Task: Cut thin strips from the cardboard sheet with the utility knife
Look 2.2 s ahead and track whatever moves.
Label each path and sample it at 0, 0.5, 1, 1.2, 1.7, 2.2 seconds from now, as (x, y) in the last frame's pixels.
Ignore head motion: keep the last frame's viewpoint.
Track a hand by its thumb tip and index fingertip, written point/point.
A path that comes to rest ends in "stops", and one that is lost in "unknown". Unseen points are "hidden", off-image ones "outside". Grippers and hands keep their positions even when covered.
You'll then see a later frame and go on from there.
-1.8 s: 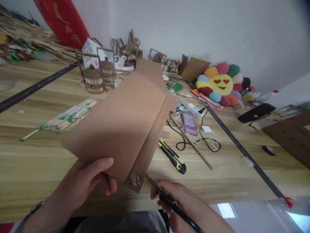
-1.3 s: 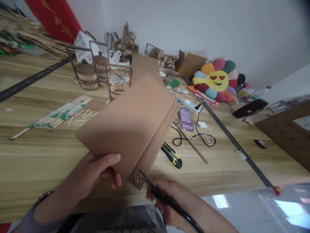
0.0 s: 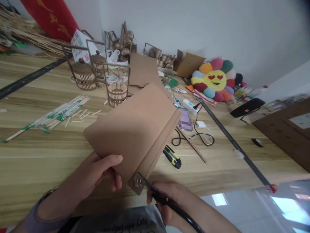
brown cardboard sheet: (135, 133) (138, 139) (138, 141) (138, 142) (138, 145) (137, 145)
black scissors: (159, 196) (158, 202) (154, 200) (151, 199) (149, 198) (147, 197)
left hand: (124, 158)/(122, 173) (124, 160)/(121, 171) (141, 176)/(133, 194) (141, 177)/(130, 197) (141, 181)/(132, 202) (138, 182)/(130, 204)
right hand: (156, 215)/(148, 207) (159, 224)/(158, 224) (152, 219)/(148, 219) (152, 212)/(142, 219) unknown

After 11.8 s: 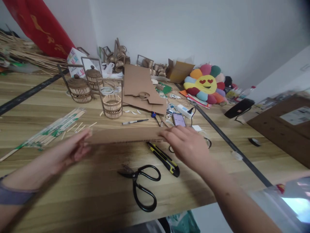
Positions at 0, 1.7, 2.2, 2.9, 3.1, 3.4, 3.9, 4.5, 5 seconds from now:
brown cardboard sheet: (127, 135) (129, 129) (127, 131) (115, 149) (114, 152) (115, 153) (114, 156) stops
black scissors: (141, 181) (141, 181) (154, 180) (194, 156) stops
yellow and black utility knife: (164, 159) (164, 159) (164, 159) (164, 159) (164, 159) (164, 159) (156, 152) (174, 158) (174, 167)
right hand: (168, 137)/(160, 135) (152, 149)/(149, 139) (160, 189)/(154, 180) (160, 166)/(155, 159) (147, 170)/(143, 167) (148, 172)/(143, 168) (154, 165)/(154, 155) (175, 159)/(175, 156) (174, 163)/(179, 172)

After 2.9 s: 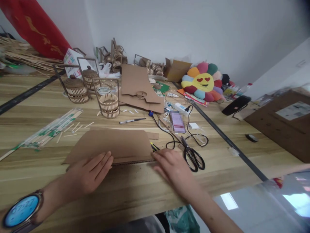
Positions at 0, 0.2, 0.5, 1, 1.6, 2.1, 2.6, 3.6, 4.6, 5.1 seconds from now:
brown cardboard sheet: (112, 147) (111, 151) (112, 152) (112, 155) (112, 156) (112, 155) (113, 154) (111, 155) stops
yellow and black utility knife: (156, 149) (156, 149) (156, 149) (155, 149) (172, 155) (171, 164) (177, 169) (170, 166) (169, 161) (172, 167)
left hand: (103, 168)/(113, 161) (101, 178)/(112, 171) (105, 175)/(115, 169) (99, 186)/(115, 175) (100, 185)/(114, 176) (100, 184)/(114, 176) (125, 183)/(130, 165) (131, 188)/(139, 165) (129, 176)/(133, 163) (130, 183)/(139, 171)
right hand: (156, 163)/(152, 156) (144, 168)/(140, 165) (145, 169)/(141, 166) (151, 162)/(152, 153) (172, 156)/(172, 153) (170, 160)/(176, 169) (177, 165)/(177, 171) (170, 176)/(168, 166) (173, 166)/(163, 155) (176, 172)/(164, 161)

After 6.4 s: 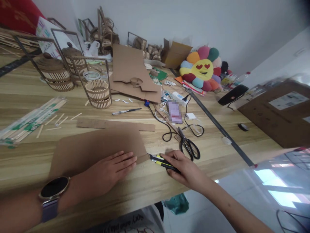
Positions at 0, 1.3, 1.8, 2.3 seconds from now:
brown cardboard sheet: (99, 155) (86, 169) (79, 169) (81, 173)
yellow and black utility knife: (166, 164) (160, 154) (159, 155) (159, 158)
left hand: (117, 171)/(138, 167) (121, 162)/(130, 160) (123, 169)/(143, 146) (122, 170)/(143, 146)
right hand: (171, 170)/(159, 155) (163, 159)/(154, 146) (162, 161)/(153, 147) (162, 164)/(154, 151)

